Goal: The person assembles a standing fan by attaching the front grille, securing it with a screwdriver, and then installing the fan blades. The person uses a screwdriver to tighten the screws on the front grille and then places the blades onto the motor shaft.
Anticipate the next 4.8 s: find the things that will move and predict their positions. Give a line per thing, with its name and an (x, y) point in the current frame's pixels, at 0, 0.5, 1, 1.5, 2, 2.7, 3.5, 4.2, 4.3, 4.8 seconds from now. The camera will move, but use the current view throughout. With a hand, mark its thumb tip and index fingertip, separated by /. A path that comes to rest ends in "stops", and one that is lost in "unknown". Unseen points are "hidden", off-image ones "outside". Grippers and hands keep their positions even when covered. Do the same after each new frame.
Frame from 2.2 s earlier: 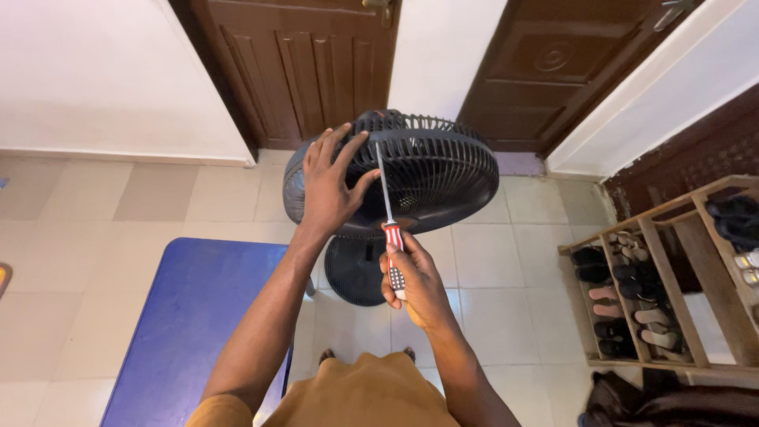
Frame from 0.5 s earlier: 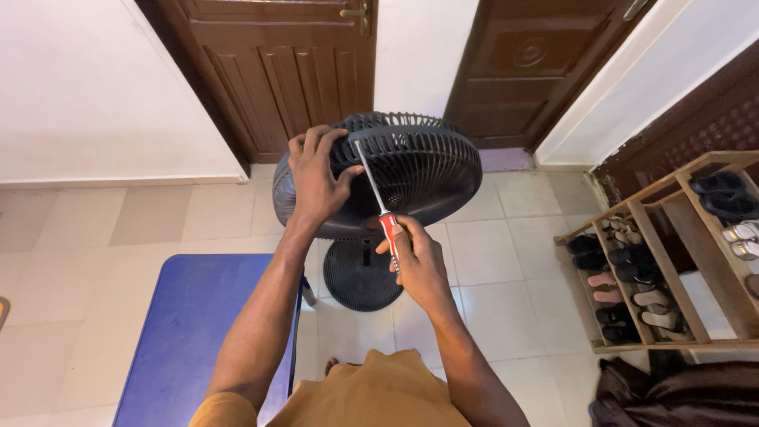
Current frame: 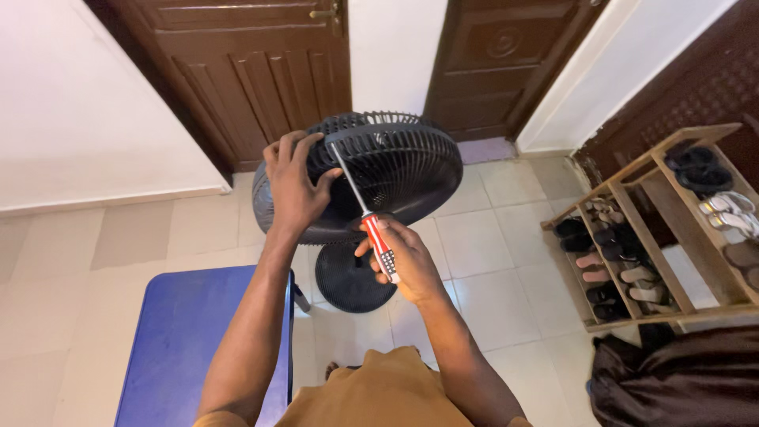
red and white handled screwdriver: (370, 222) (362, 219) (356, 215) (352, 216) (351, 218) (461, 245) (472, 209) (472, 249) (470, 260) (464, 260)
left hand: (339, 172)/(319, 135) (340, 173)/(329, 132) (352, 181)/(309, 128) (350, 181)/(324, 136) (350, 181)/(323, 132) (333, 179)/(308, 126) (315, 135)/(295, 108) (445, 183)/(441, 147) stops
right hand: (379, 224)/(364, 226) (378, 220)/(360, 227) (361, 230)/(358, 224) (355, 226)/(358, 227) (357, 225)/(353, 232) (446, 257)/(448, 260) (457, 206)/(452, 200) (461, 252)/(461, 253) (462, 266)/(464, 262) (460, 267)/(458, 260)

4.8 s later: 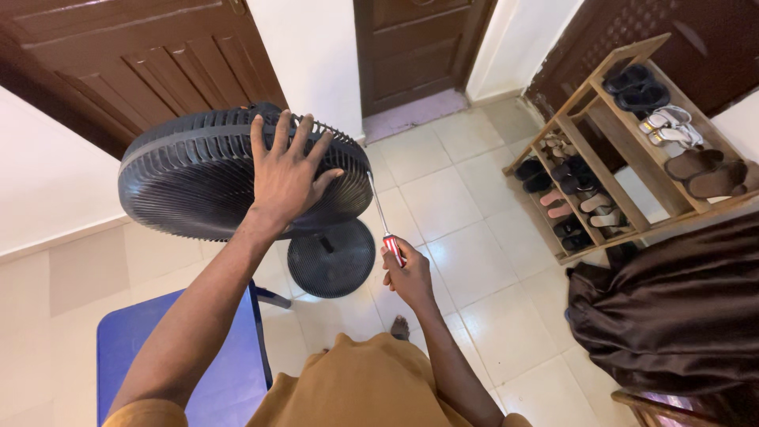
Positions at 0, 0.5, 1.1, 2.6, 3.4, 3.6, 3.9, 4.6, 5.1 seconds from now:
red and white handled screwdriver: (389, 240) (385, 238) (382, 235) (379, 234) (383, 235) (382, 236) (383, 235) (297, 254) (232, 301)
left hand: (339, 173)/(326, 135) (338, 174)/(326, 135) (337, 171)/(324, 133) (339, 170)/(326, 133) (339, 171)/(325, 134) (339, 171)/(326, 133) (338, 171)/(325, 133) (303, 270)/(301, 252) (250, 308)/(245, 294)
right hand: (383, 249)/(384, 240) (380, 247)/(381, 239) (377, 246)/(383, 240) (385, 242)/(379, 243) (389, 241)/(384, 243) (386, 244)/(384, 244) (386, 245)/(387, 244) (313, 269)/(312, 258) (264, 312)/(249, 301)

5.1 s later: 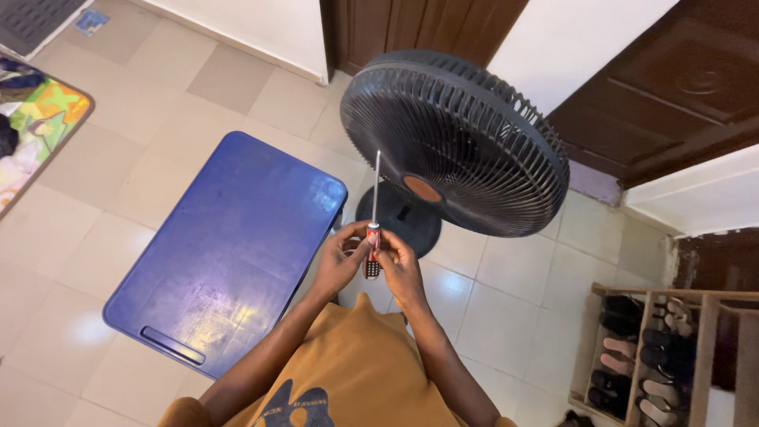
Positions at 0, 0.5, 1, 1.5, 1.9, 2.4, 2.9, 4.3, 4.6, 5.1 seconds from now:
red and white handled screwdriver: (374, 227) (404, 236) (398, 241) (261, 247) (255, 264) (211, 300) stops
left hand: (373, 240)/(375, 224) (398, 250)/(400, 234) (392, 258)/(388, 241) (266, 248)/(257, 245) (257, 260)/(251, 256) (425, 147)/(420, 95) (470, 158)/(475, 105) (395, 133)/(383, 75) (398, 143)/(384, 78) (393, 133)/(361, 74)
right hand: (376, 250)/(371, 231) (400, 255)/(404, 239) (418, 252)/(418, 241) (519, 207)/(556, 195) (505, 186)/(555, 167) (485, 174)/(530, 148) (471, 165)/(512, 129) (529, 169)/(555, 138) (549, 169)/(575, 137) (558, 180)/(582, 151)

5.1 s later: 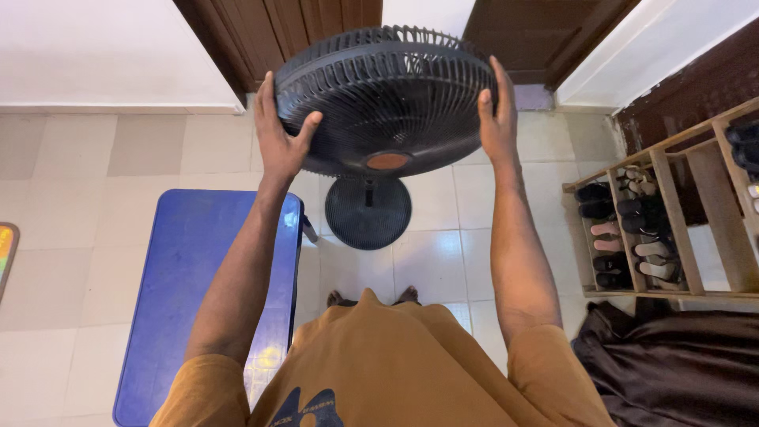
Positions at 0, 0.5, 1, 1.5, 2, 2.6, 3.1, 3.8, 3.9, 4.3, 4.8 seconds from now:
black standing fan: (384, 104) (366, 108) (378, 107) (373, 109) (375, 110) (380, 103) (379, 104) (380, 100) (380, 98) (354, 105) (328, 92)
left hand: (322, 115)/(268, 73) (289, 106)/(249, 75) (308, 109)/(260, 89) (238, 123)/(254, 109) (252, 142)/(257, 134) (257, 135)/(259, 129) (256, 136)/(264, 128) (305, 127)/(275, 137) (322, 121)/(284, 130) (292, 94)/(269, 86) (269, 63)/(278, 64)
right hand: (484, 93)/(493, 61) (459, 126)/(483, 92) (476, 119)/(497, 88) (499, 125)/(496, 100) (489, 154)/(483, 154) (498, 137)/(490, 138) (509, 133)/(487, 121) (493, 119)/(476, 111) (493, 123)/(476, 116) (457, 174)/(447, 164) (381, 209)/(387, 183)

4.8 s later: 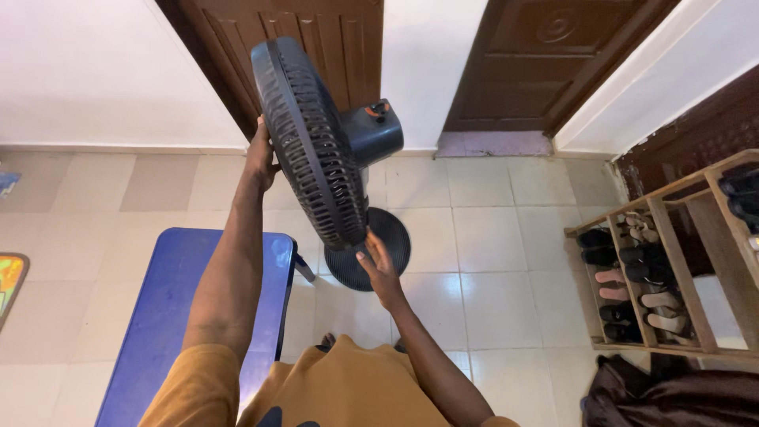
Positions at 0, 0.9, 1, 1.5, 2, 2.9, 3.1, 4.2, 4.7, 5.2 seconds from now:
black standing fan: (314, 142) (310, 133) (309, 135) (330, 131) (357, 161) (397, 152) (410, 147) (419, 134) (398, 148) (366, 158)
left hand: (259, 117)/(271, 116) (261, 125)/(290, 126) (258, 130)/(284, 123) (292, 190)/(304, 167) (252, 113)/(248, 87) (370, 223)/(312, 190) (393, 224)/(336, 189) (438, 254)/(394, 208) (394, 230)/(328, 187) (280, 197)/(258, 138)
right hand: (358, 254)/(367, 229) (336, 256)/(348, 227) (337, 260)/(354, 228) (334, 223)/(389, 167) (417, 220)/(435, 141) (428, 132)/(459, 118) (407, 132)/(460, 105) (441, 105)/(464, 74) (403, 135)/(443, 119) (440, 137)/(465, 107)

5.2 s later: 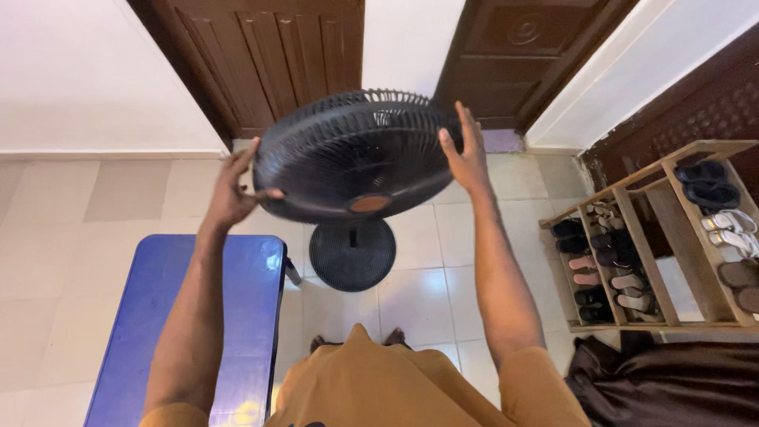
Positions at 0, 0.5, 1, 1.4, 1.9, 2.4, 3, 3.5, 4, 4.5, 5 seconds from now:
red and white handled screwdriver: (185, 346) (185, 346) (185, 346) (185, 346) (185, 346) (185, 346) (202, 329) (209, 286) (324, 238) (387, 205) (377, 193)
black standing fan: (359, 157) (352, 152) (352, 154) (349, 154) (349, 154) (349, 154) (349, 154) (349, 154) (349, 154) (349, 154) (348, 143)
left hand: (281, 198)/(256, 139) (267, 176)/(241, 137) (353, 172)/(326, 126) (360, 203)/(343, 164) (278, 318)/(240, 300) (178, 339)/(163, 336) (201, 343)/(194, 340) (198, 288)/(206, 282) (321, 228)/(329, 230) (380, 195)/(384, 195) (318, 98)/(321, 84)
right hand: (439, 133)/(460, 104) (435, 147)/(450, 122) (364, 162)/(392, 118) (364, 191)/(395, 154) (282, 309)/(280, 272) (191, 331)/(201, 311) (196, 333)/(205, 332) (209, 292)/(210, 292) (324, 260)/(327, 255) (384, 234)/(391, 218) (381, 215)/(379, 197)

